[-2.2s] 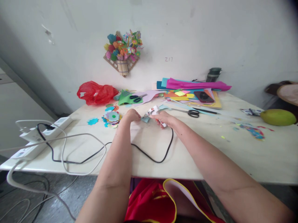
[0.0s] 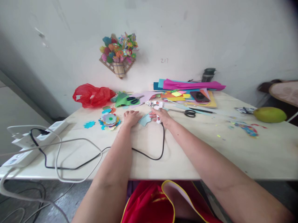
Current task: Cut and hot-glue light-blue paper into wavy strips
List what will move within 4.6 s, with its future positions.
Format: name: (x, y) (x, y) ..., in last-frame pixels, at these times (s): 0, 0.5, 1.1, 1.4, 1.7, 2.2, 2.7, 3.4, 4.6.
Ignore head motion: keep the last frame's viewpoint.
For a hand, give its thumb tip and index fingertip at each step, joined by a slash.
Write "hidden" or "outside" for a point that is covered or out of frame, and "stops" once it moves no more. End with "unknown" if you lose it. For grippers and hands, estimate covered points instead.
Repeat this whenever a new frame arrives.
light-blue paper strip: (145, 120) (145, 121) (148, 121) (149, 120) (151, 120) stops
left hand: (141, 116)/(139, 112) (143, 116)/(139, 111) (147, 116)/(143, 112) (148, 116)/(145, 113) (149, 116)/(146, 113) (151, 115)/(149, 113) (152, 116)/(151, 110) (150, 117)/(150, 111) (147, 112)/(147, 117)
right hand: (151, 108)/(151, 110) (151, 109)/(151, 111) (153, 108)/(153, 110) (156, 107)/(156, 109) stops

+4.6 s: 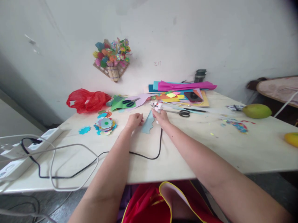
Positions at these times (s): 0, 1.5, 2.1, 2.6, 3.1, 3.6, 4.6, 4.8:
light-blue paper strip: (149, 123) (154, 125) (154, 125) (156, 124) stops
left hand: (143, 114)/(143, 120) (151, 123)/(147, 114) (152, 123)/(149, 117) (157, 124)/(152, 118) (154, 127)/(150, 119) (154, 125)/(148, 115) (155, 122)/(152, 113) (153, 119)/(151, 112)

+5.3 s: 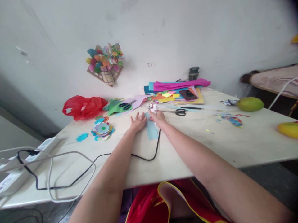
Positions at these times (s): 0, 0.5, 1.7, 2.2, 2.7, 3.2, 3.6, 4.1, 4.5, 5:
white hot glue gun: (154, 108) (153, 108) (154, 108) (156, 107) (153, 104) (131, 110) (122, 114) (119, 113) (122, 116) (121, 115)
left hand: (146, 119)/(147, 114) (145, 117)/(145, 113) (150, 118)/(148, 118) (144, 114)/(143, 119) (155, 120)/(154, 115) (133, 113)/(135, 116) (125, 114)/(126, 115) (123, 115)/(124, 117) (126, 117)/(125, 123) (134, 115)/(132, 113)
right hand: (148, 111)/(150, 112) (148, 111)/(150, 112) (149, 111)/(150, 112) (152, 107)/(151, 110) (150, 105)/(148, 107) (146, 113)/(147, 113) (148, 116)/(148, 115) (148, 116)/(149, 115) (149, 117)/(149, 115) (151, 119)/(150, 115)

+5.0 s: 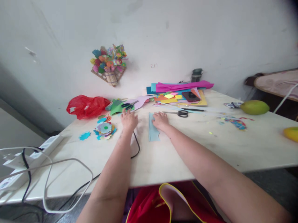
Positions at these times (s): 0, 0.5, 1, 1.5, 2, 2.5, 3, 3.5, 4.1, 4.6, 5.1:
light-blue paper strip: (152, 127) (152, 127) (153, 128) (154, 128) (153, 128) (153, 129) (152, 128) (150, 129) (148, 120) (150, 119) (152, 118)
left hand: (136, 116)/(135, 114) (149, 121)/(151, 118) (150, 121)/(152, 118) (150, 121)/(152, 116) (150, 122)/(150, 113) (149, 120)/(150, 112) (149, 120)/(147, 118) (150, 119)/(148, 120) (149, 110)/(143, 107) (154, 114)/(152, 113) (156, 115)/(155, 118)
right hand: (153, 120)/(152, 116) (152, 120)/(152, 117) (152, 121)/(152, 117) (152, 121)/(152, 117) (152, 121)/(151, 117) (152, 121)/(152, 117) (152, 120)/(152, 115) (153, 118)/(153, 113) (159, 108)/(156, 110) (157, 107)/(155, 109) (159, 104)/(155, 105)

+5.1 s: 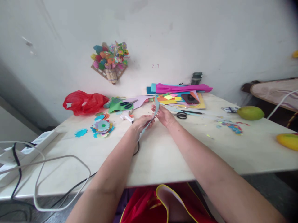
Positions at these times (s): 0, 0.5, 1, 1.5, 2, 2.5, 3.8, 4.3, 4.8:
light-blue paper strip: (153, 117) (152, 120) (155, 123) (158, 122) (161, 121) (163, 119) (157, 124) (158, 126) (159, 122)
left hand: (155, 115)/(154, 118) (153, 113)/(149, 118) (156, 115)/(151, 119) (159, 119)/(154, 123) (161, 124)/(154, 127) (160, 131)/(153, 132) (158, 119)/(152, 121) (160, 122)/(154, 123) (159, 122)/(154, 123)
right hand: (159, 104)/(155, 106) (166, 100)/(155, 106) (151, 112)/(153, 112) (155, 110)/(158, 110) (159, 108)/(163, 107) (163, 107)/(165, 107) (153, 111)/(155, 111) (159, 108)/(161, 108) (165, 103)/(164, 106)

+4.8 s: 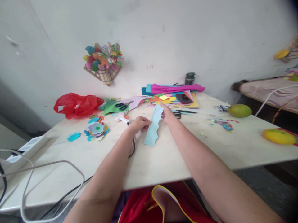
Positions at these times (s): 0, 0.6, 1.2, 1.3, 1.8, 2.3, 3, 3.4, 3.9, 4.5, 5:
light-blue paper strip: (155, 123) (146, 114) (142, 111) (142, 111) (140, 108) (140, 107) (129, 104) (129, 105) (127, 105) (130, 106) (130, 106)
black-handled scissors: (175, 115) (169, 114) (164, 110) (160, 111) (152, 110) (152, 109) (153, 116) (152, 119) (153, 118) (149, 120) (148, 120)
left hand: (154, 123)/(150, 124) (146, 116)/(142, 116) (141, 114)/(139, 113) (141, 113)/(138, 113) (140, 114)/(139, 114) (140, 115)/(139, 113) (133, 112)/(131, 111) stops
right hand: (160, 103)/(159, 107) (172, 115)/(172, 112) (164, 115)/(163, 114) (158, 114)/(157, 114) (150, 116)/(149, 109) (150, 113)/(150, 109) (154, 115)/(152, 118) (153, 119)/(152, 121) (153, 120)/(153, 122) (148, 120)/(149, 123) (148, 120)/(149, 123)

